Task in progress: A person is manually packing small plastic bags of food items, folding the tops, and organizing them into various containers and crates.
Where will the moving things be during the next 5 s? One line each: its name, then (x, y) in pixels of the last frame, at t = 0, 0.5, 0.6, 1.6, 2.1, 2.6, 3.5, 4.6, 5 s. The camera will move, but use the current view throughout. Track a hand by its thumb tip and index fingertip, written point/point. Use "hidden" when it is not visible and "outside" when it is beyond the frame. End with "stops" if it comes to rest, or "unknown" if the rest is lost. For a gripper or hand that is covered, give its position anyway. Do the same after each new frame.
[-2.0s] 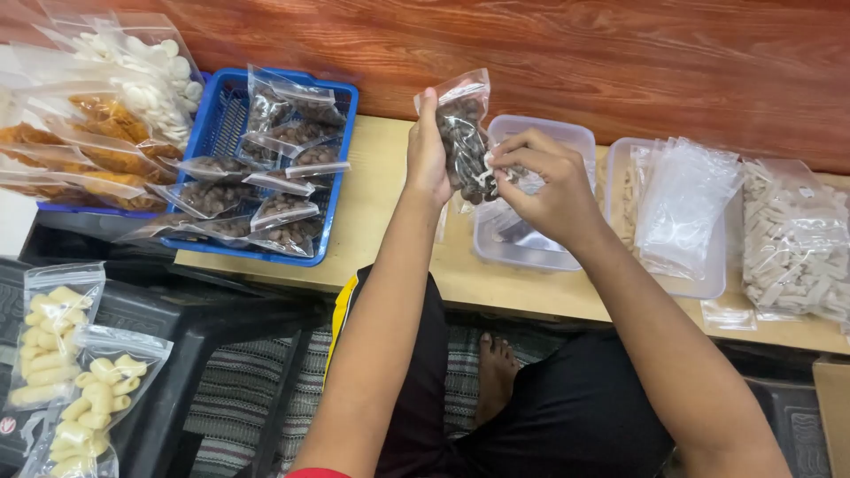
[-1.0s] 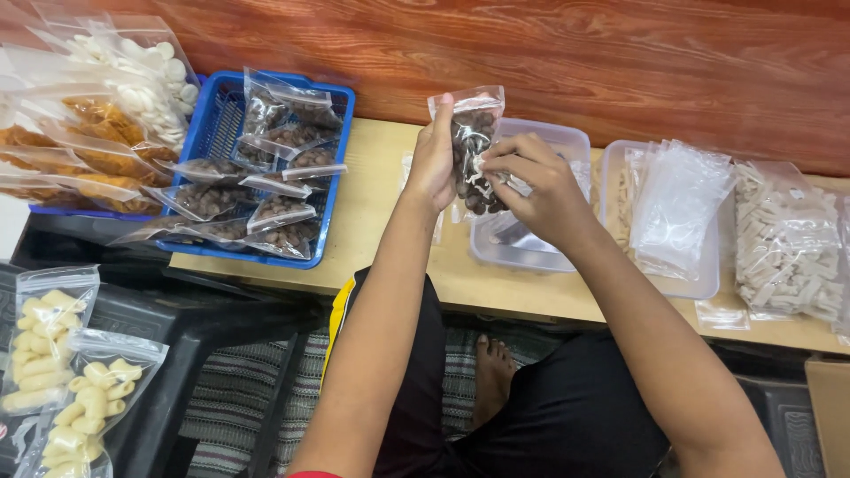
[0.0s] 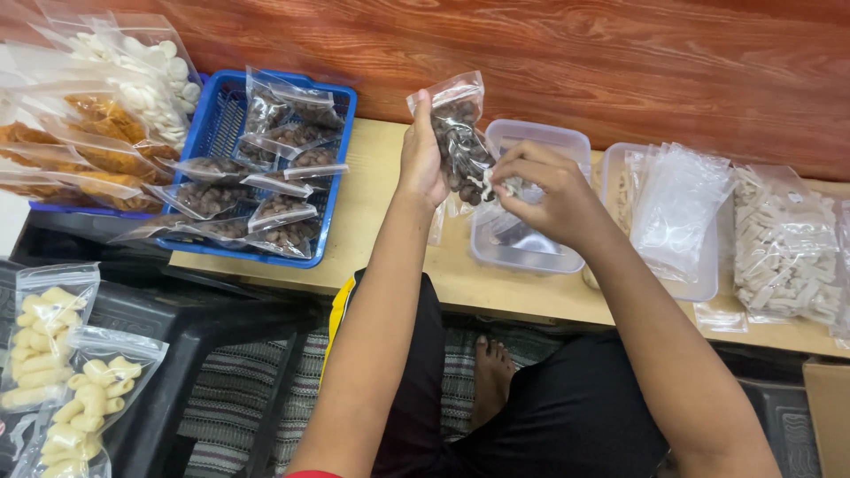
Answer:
small zip bag of dark brown snacks: (458, 138) (467, 144) (462, 139) (487, 166) (499, 174) (500, 171) (501, 172) (507, 134) (502, 156)
crumpled white tissue: (494, 185) (496, 180) (515, 195) (506, 143) (528, 147) (540, 141) (571, 137) (543, 127) (544, 109)
left hand: (418, 96)/(457, 103) (423, 95)/(465, 111) (418, 93)/(462, 104) (471, 106)/(496, 132) (497, 117)/(501, 169) (495, 116)/(495, 172) (489, 117)/(490, 170) (509, 169)/(493, 85) (494, 160)/(509, 92)
right hand: (498, 193)/(494, 185) (500, 190)/(492, 179) (505, 204)/(498, 196) (507, 145)/(504, 142) (519, 141)/(514, 138) (523, 137)/(523, 133) (555, 133)/(551, 127) (562, 120)/(546, 105) (546, 116)/(555, 99)

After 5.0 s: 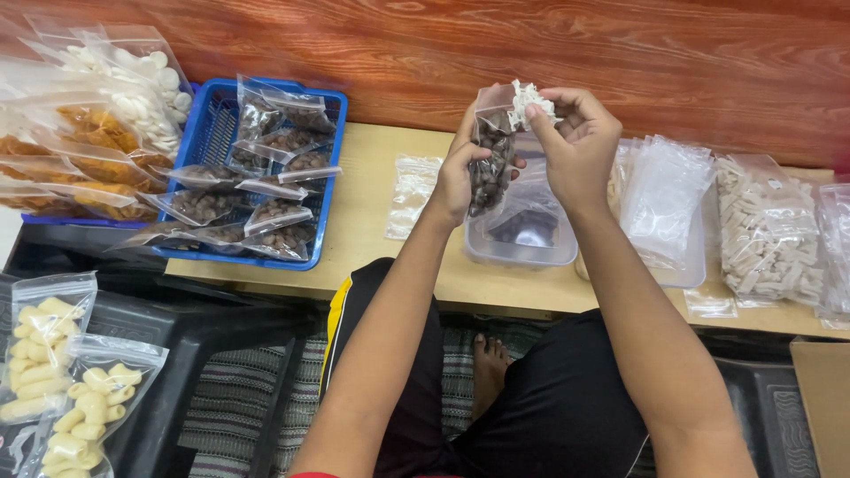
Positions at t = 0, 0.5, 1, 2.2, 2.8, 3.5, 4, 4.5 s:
small zip bag of dark brown snacks: (490, 153) (494, 160) (492, 168) (494, 169) (499, 167) (504, 165) (492, 175) (487, 159)
crumpled white tissue: (530, 105) (530, 116) (506, 125) (506, 132) (529, 129) (546, 129) (499, 148) (490, 158)
left hand: (483, 157)/(495, 90) (524, 152)/(525, 138) (514, 175)/(513, 149) (515, 172)/(517, 152) (523, 163)/(516, 148) (541, 169)/(532, 153) (520, 183)/(518, 150) (519, 186)/(513, 113)
right hand: (531, 112)/(540, 95) (527, 115)/(531, 107) (505, 131)/(503, 115) (502, 136)/(497, 121) (526, 129)/(523, 116) (539, 122)/(539, 118) (499, 150)/(493, 149) (498, 157)/(490, 154)

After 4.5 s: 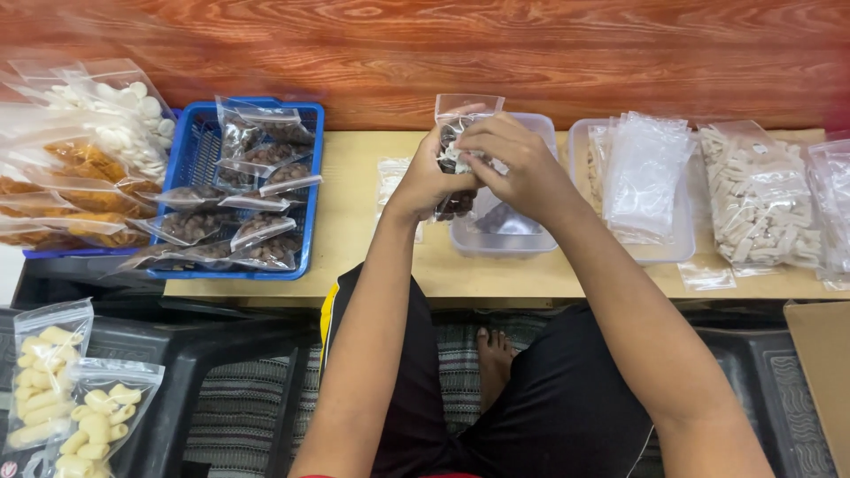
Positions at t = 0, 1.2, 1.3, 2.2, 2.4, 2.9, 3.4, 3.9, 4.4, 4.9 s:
small zip bag of dark brown snacks: (460, 157) (449, 154) (446, 155) (443, 144) (443, 143) (458, 157) (457, 154) (433, 142) (439, 145) (457, 156)
crumpled white tissue: (460, 155) hidden hidden (436, 188) (440, 185) (465, 152) (472, 148) (475, 197) (478, 192) (481, 172)
left hand: (493, 181)/(480, 109) (446, 116)/(461, 84) (442, 115)/(458, 83) (415, 104)/(467, 120) (414, 101)/(472, 123) (443, 116)/(467, 125) (448, 117)/(461, 135) (415, 103)/(445, 110) (421, 108)/(451, 114) (455, 111)/(477, 129)
right hand: (467, 154)/(458, 151) (446, 168)/(435, 162) (447, 166)/(435, 152) (450, 203)/(443, 197) (451, 196)/(449, 192) (469, 161)/(466, 156) (471, 146)/(474, 144) (470, 189)/(470, 191) (477, 184)/(480, 186) (471, 170)/(475, 170)

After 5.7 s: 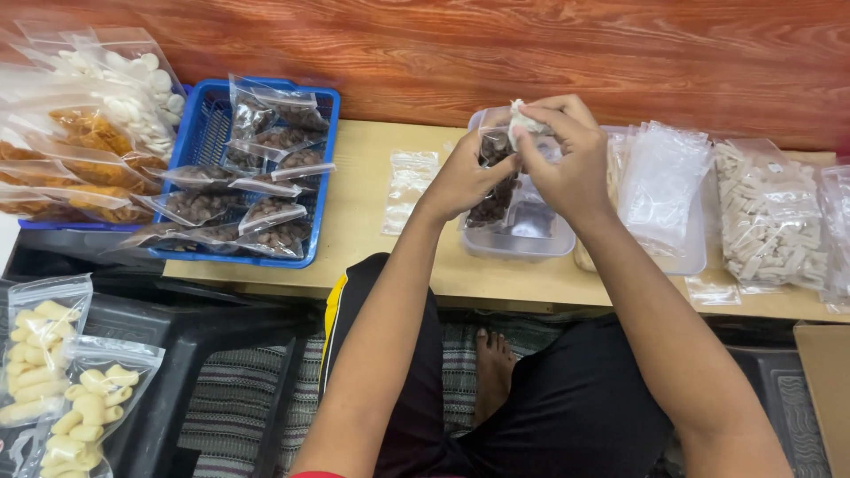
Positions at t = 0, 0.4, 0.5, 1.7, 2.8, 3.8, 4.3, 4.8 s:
small zip bag of dark brown snacks: (495, 175) (493, 168) (490, 169) (489, 165) (482, 174) (479, 167) (475, 163) (463, 143)
crumpled white tissue: (523, 123) (522, 121) (506, 125) (516, 123) (491, 133) (506, 134) (495, 122) hidden
left hand: (524, 160)/(524, 129) (519, 175)/(520, 140) (517, 177)/(520, 147) (519, 165)/(518, 136) (510, 175)/(512, 139) (512, 163)/(513, 122) (458, 103)/(515, 106) (428, 97)/(479, 75)
right hand: (515, 128)/(517, 116) (510, 130)/(517, 116) (500, 135)/(502, 126) (515, 128)/(508, 122) (486, 137)/(480, 130) (506, 141)/(493, 138) (490, 132)/(483, 120) (467, 192)/(450, 183)

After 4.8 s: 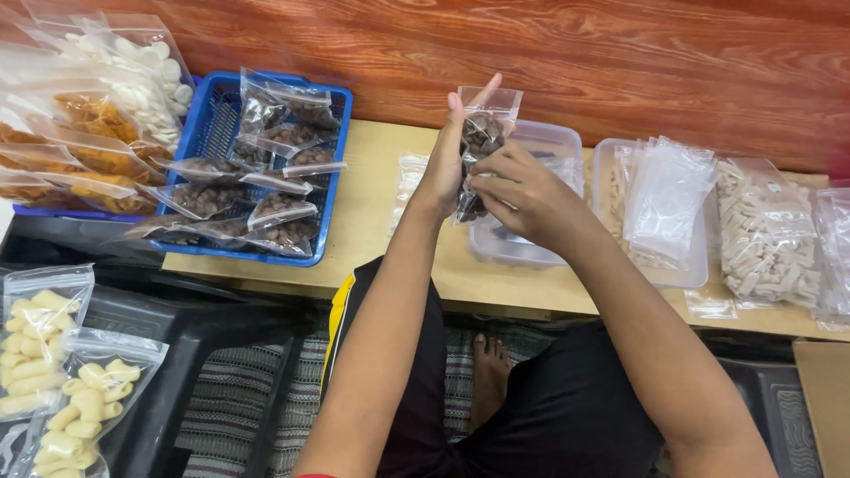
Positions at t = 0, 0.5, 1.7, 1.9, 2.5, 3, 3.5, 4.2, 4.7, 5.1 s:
small zip bag of dark brown snacks: (481, 146) (473, 140) (466, 142) (461, 138) (483, 159) (493, 170) (496, 174) (486, 166) (427, 166) (368, 150)
crumpled white tissue: hidden hidden (485, 179) (515, 197) (511, 154) (541, 134) (514, 127) (540, 118) (500, 135) (453, 120)
left hand: (451, 98)/(499, 79) (434, 95)/(493, 81) (414, 94)/(493, 113) (399, 95)/(485, 102) (446, 98)/(481, 112) (477, 113)/(526, 128) (484, 120)/(527, 130) (487, 108)/(516, 114) (465, 157)/(456, 113) (421, 150)/(396, 110)
right hand: (483, 196)/(467, 185) (469, 200)/(460, 193) (489, 189)/(491, 184) (504, 202)/(505, 197) (506, 154)/(504, 156) (528, 130)/(530, 129) (501, 139)/(507, 119) (534, 125)/(528, 104) (499, 99)/(499, 115) (420, 117)/(423, 127)

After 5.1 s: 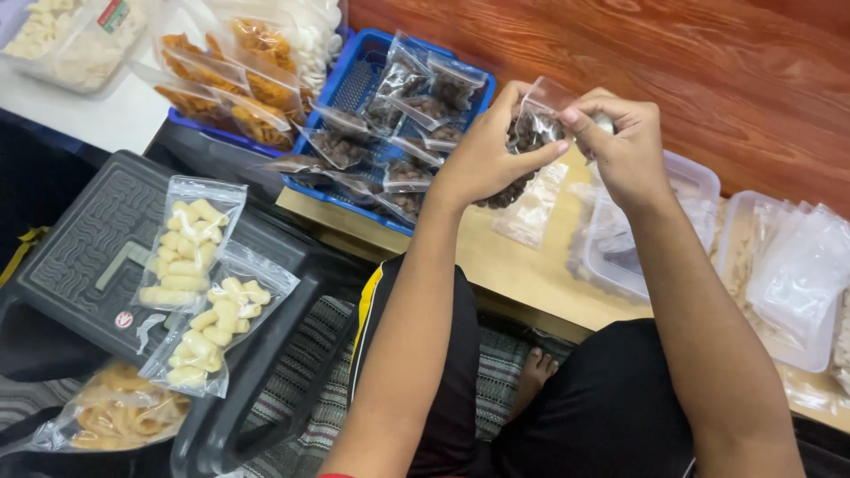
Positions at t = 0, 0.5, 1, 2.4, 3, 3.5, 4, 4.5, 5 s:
small zip bag of dark brown snacks: (529, 139) (337, 4) (332, 16) (396, 51) (383, 55) stops
crumpled white tissue: (599, 126) (481, 8) (425, 28) hidden hidden hidden (666, 105) (695, 124) (711, 123)
small zip bag of dark brown snacks: (400, 77) (400, 77) (400, 77) hidden hidden (445, 19) (595, 113) (622, 156) (639, 166)
left hand: (562, 149)/(545, 103) (355, 110)/(332, 83) (375, 115)/(353, 93) (409, 109)/(389, 85) (407, 105)/(381, 85) (426, 93)/(401, 50) (585, 149)/(577, 74) (632, 146)/(624, 130) (655, 157)/(657, 115)
right hand: (564, 115)/(563, 126) outside (398, 16)/(398, 13) (440, 40)/(441, 45) (440, 24)/(438, 13) outside (635, 93)/(638, 88) (708, 107)/(691, 88) (698, 130)/(708, 115)

